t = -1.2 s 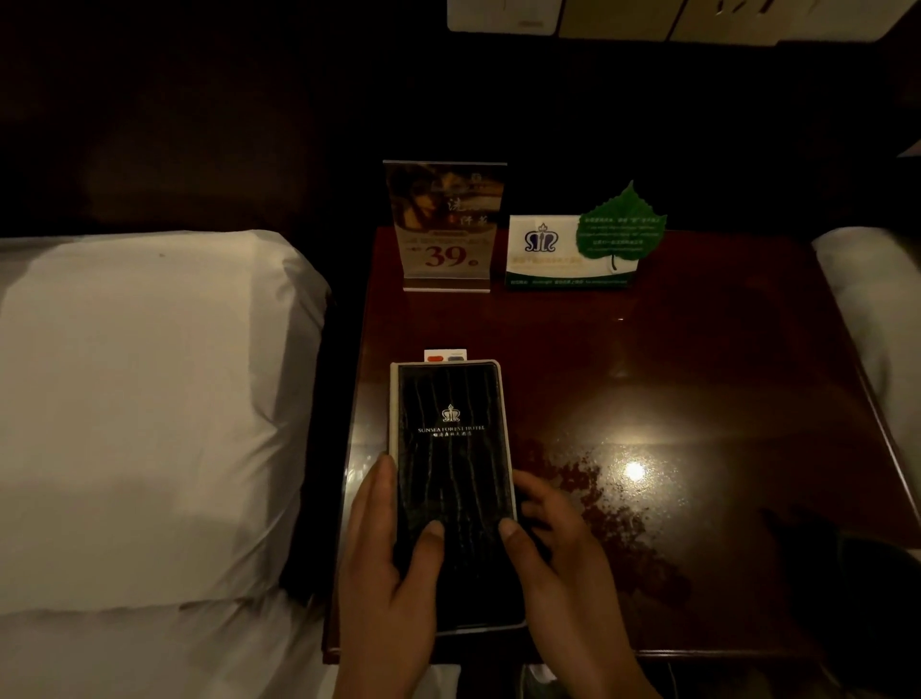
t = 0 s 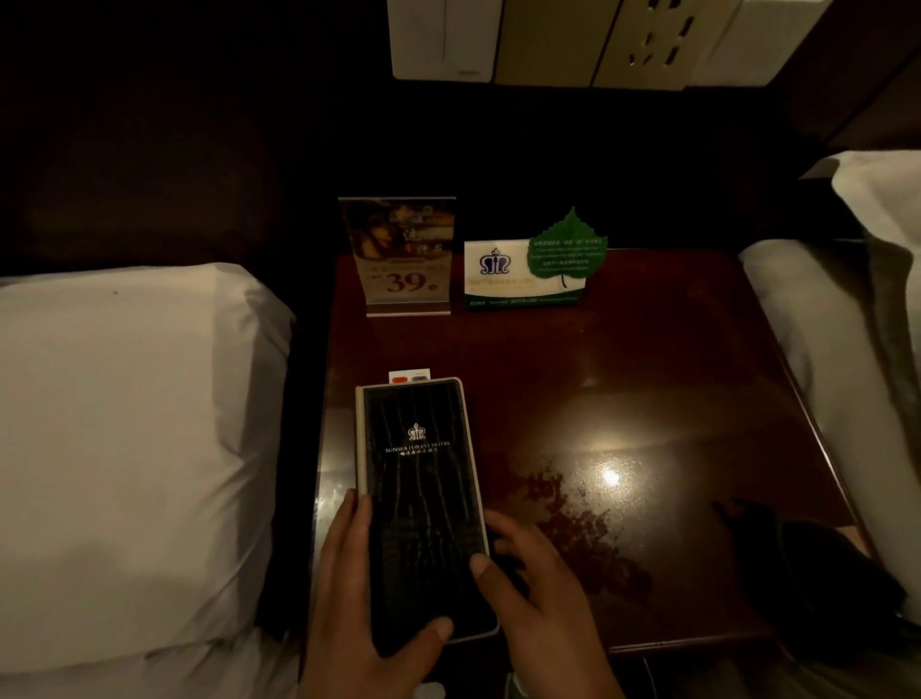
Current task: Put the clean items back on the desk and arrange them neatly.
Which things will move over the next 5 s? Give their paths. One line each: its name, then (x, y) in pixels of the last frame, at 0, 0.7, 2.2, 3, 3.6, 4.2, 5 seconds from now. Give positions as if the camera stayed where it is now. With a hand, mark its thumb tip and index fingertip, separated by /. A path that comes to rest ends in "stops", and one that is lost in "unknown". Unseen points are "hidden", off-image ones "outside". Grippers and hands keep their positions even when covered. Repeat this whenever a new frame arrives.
black hotel folder with crown logo: (423, 504) (431, 521) (420, 529) (424, 522) (425, 519) (425, 523) (424, 530)
left hand: (451, 634)/(370, 495) (471, 656)/(379, 501) (428, 632)/(393, 531) (431, 638)/(389, 525) (437, 636)/(401, 530) (431, 637)/(394, 526) (423, 610)/(375, 511)
right hand: (471, 562)/(469, 512) (464, 630)/(480, 527) (455, 646)/(471, 543) (566, 320)/(592, 282) (571, 327)/(602, 280) (500, 518)/(506, 477) (472, 602)/(479, 528)

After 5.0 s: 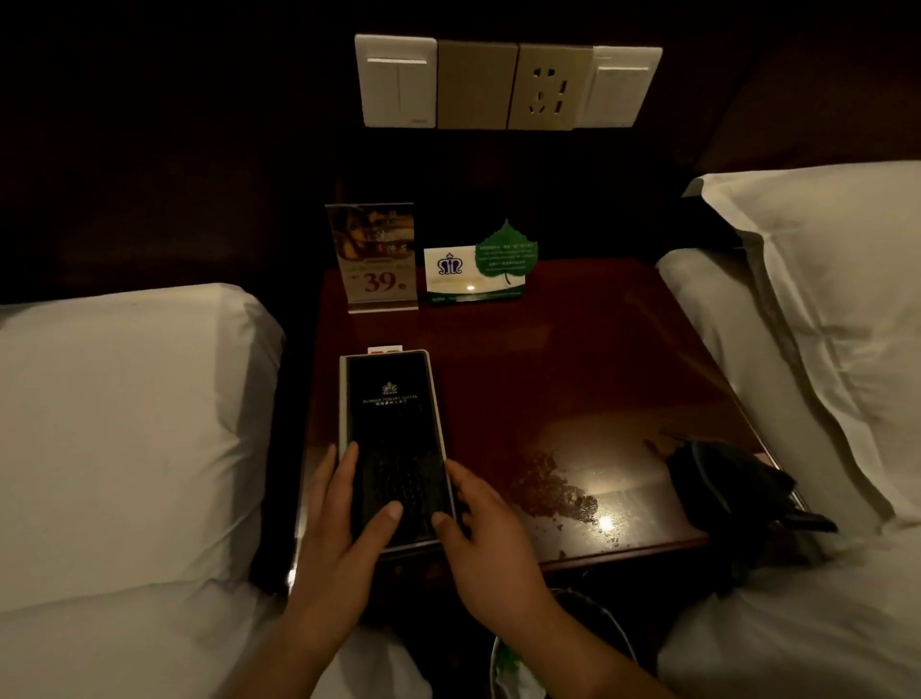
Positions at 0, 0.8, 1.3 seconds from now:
left hand: (394, 504)/(353, 437) (426, 353)/(407, 341) (423, 352)/(402, 341)
right hand: (437, 509)/(441, 451) (440, 479)/(440, 446) (428, 480)/(437, 448)

